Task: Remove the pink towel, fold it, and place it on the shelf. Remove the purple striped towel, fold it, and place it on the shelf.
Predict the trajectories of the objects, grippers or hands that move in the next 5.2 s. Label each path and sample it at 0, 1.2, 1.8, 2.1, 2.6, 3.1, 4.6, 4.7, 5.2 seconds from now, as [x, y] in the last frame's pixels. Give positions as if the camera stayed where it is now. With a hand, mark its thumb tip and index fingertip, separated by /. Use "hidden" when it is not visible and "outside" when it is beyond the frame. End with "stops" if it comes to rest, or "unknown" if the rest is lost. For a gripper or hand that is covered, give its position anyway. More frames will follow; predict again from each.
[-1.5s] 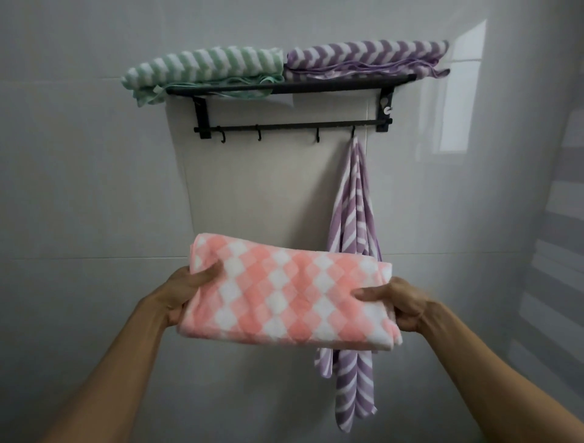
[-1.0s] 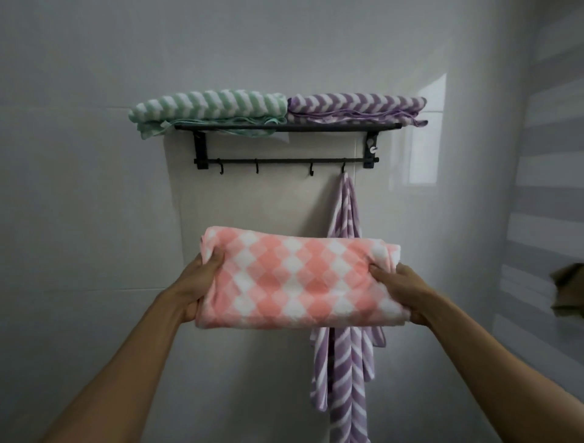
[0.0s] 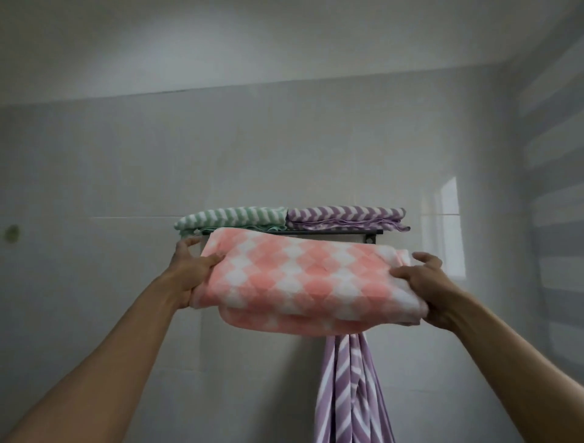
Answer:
pink and white checkered towel: [307, 281] [227, 190] [239, 196] [239, 197] [234, 198] [234, 199] [250, 205] stops
purple and white striped towel: [351, 385] [351, 385] [351, 385] [351, 385] [351, 385] [351, 385] [351, 385] [351, 385] [347, 301]
left hand: [224, 253]/[200, 240] [168, 182]/[168, 181] [189, 205]/[189, 208] [193, 200]/[196, 204] [209, 185]/[207, 193] [205, 187]/[211, 193] [331, 349]/[329, 346] [330, 346]/[328, 342] [343, 291]/[338, 293]
right hand: [391, 272]/[410, 256] [259, 183]/[251, 178] [277, 195]/[273, 200] [281, 196]/[282, 201] [241, 193]/[251, 195] [241, 194]/[250, 186] [377, 349]/[374, 346] [374, 350]/[370, 347] [350, 296]/[355, 291]

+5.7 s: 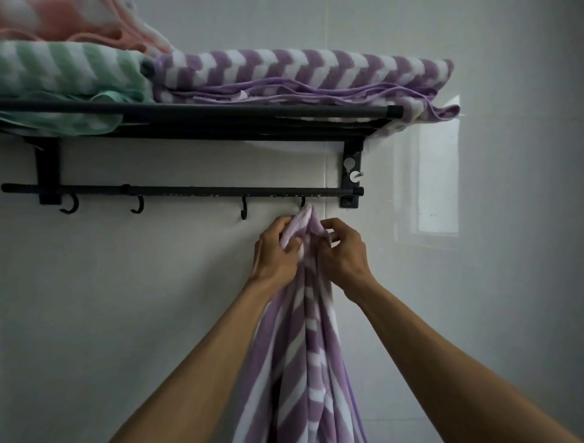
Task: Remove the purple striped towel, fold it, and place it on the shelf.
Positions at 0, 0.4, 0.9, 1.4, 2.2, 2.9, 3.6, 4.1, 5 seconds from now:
purple and white striped towel: [301, 338] [300, 367] outside hidden hidden hidden hidden hidden hidden
left hand: [297, 239]/[301, 224] [292, 253]/[283, 254] [290, 332]/[305, 336] outside outside outside outside outside outside
right hand: [321, 232]/[314, 227] [320, 250]/[319, 251] [325, 397]/[328, 387] outside unknown

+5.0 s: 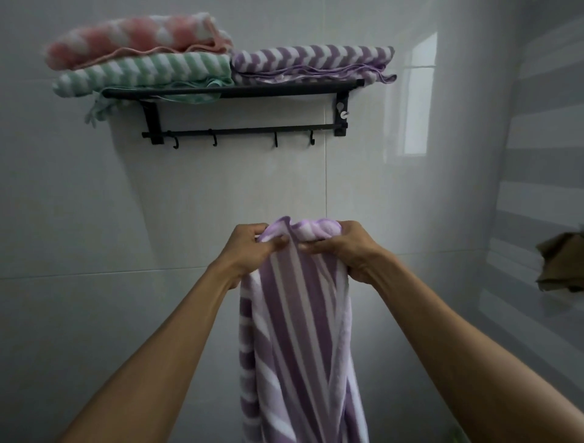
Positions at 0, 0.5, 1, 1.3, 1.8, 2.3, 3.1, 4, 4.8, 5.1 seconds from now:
purple and white striped towel: [299, 333] [305, 331] [287, 347] [297, 337] [301, 344] [322, 337] [305, 352] [281, 343] [277, 332] [275, 337]
left hand: [289, 233]/[286, 238] [279, 269]/[269, 280] [291, 269]/[281, 258] [276, 282]/[270, 281] [282, 289]/[268, 283] [254, 276]/[243, 278] [294, 260]/[294, 256] [272, 258]/[269, 237] [214, 243]/[224, 218] [180, 244]/[194, 230]
right hand: [303, 254]/[305, 239] [326, 225]/[326, 225] [299, 254]/[299, 256] [339, 222]/[334, 224] [338, 234]/[326, 235] [377, 226]/[365, 227] [305, 260]/[298, 250] [274, 245]/[281, 250] [334, 304]/[340, 283] [346, 262]/[370, 252]

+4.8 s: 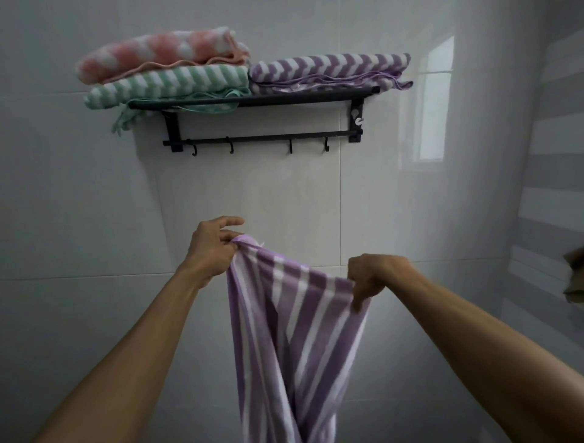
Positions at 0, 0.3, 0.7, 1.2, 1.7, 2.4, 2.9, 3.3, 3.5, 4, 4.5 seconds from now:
purple and white striped towel: [292, 338] [289, 343] [280, 329] [275, 339] [277, 337] [296, 329] [309, 326] [301, 313] [299, 345] [302, 355] [313, 362]
left hand: [231, 248]/[241, 223] [198, 249]/[211, 235] [179, 229]/[194, 215] [176, 251]/[188, 238] [189, 241]/[202, 226] [218, 247]/[218, 250] [229, 226]/[227, 233] [238, 261]/[234, 269] [229, 289]/[230, 301] [228, 297]/[228, 301] [224, 280]/[229, 289]
right hand: [349, 311]/[355, 290] [361, 269]/[386, 259] [355, 249]/[357, 240] [340, 261]/[356, 254] [351, 259]/[362, 250] [364, 230]/[369, 230] [381, 217]/[384, 215] [361, 258]/[367, 258] [364, 283]/[370, 298] [354, 295]/[354, 292] [371, 253]/[358, 265]

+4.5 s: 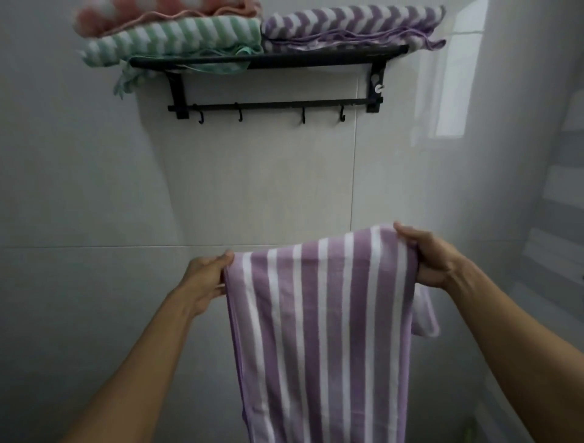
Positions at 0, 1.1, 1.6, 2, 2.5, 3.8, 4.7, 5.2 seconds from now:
purple and white striped towel: [324, 338] [306, 345] [314, 339] [318, 349] [308, 336] [303, 353] [305, 317] [310, 353]
left hand: [234, 254]/[238, 263] [229, 255]/[230, 264] [243, 266]/[241, 273] [240, 253]/[236, 260] [228, 227]/[205, 216] [226, 263]/[217, 257] [233, 263]/[233, 280] [232, 279]/[239, 278]
right hand: [390, 229]/[374, 243] [382, 245]/[374, 252] [384, 239]/[372, 243] [380, 262]/[383, 269] [378, 223]/[382, 227] [373, 242]/[372, 240] [372, 269]/[363, 276] [391, 276]/[373, 288]

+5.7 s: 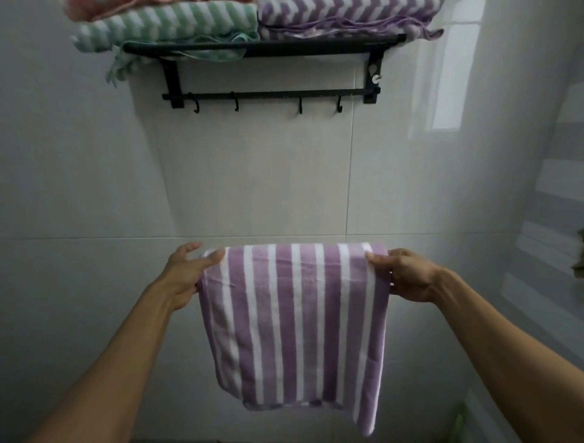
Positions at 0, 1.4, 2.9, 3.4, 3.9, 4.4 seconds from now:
purple and white striped towel: [297, 327] [288, 323] [273, 303] [273, 234] [281, 267] [294, 291]
left hand: [223, 254]/[203, 245] [223, 285]/[219, 260] [217, 283]/[214, 260] [166, 207]/[186, 214] [185, 237]/[200, 252] [226, 264]/[231, 277]
right hand: [364, 253]/[361, 265] [365, 261]/[359, 250] [343, 272]/[337, 266] [363, 206]/[363, 194] [367, 240]/[361, 240] [379, 249]/[360, 270]

